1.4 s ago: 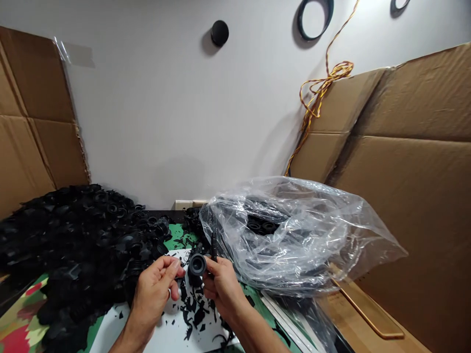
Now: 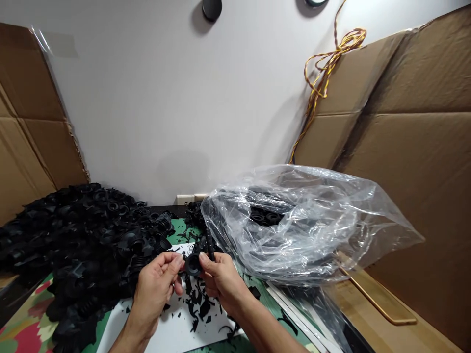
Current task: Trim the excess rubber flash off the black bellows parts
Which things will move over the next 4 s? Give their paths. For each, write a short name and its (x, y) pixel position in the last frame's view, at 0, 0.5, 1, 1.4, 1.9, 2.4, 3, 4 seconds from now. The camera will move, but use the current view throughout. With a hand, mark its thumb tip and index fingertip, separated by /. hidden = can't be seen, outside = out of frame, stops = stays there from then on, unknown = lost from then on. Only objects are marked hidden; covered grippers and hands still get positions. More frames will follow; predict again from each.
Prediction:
black rubber bellows: (193, 264) (223, 230) hidden hidden hidden hidden hidden hidden
black rubber bellows: hidden hidden hidden (207, 256) (191, 263) (190, 264) (188, 265) (185, 262)
black pen-shaped trimming knife: (209, 244) (245, 224) (259, 217) (268, 213) (245, 227) (229, 251) (226, 251) (220, 243)
left hand: (184, 254)/(184, 262) (173, 249)/(176, 257) (175, 255)/(175, 257) (206, 260)/(210, 258) (197, 254)/(185, 245) (190, 258)/(186, 257) (191, 263)/(178, 266) (187, 262)/(175, 251)
right hand: (199, 250)/(205, 265) (227, 224)/(225, 232) unknown

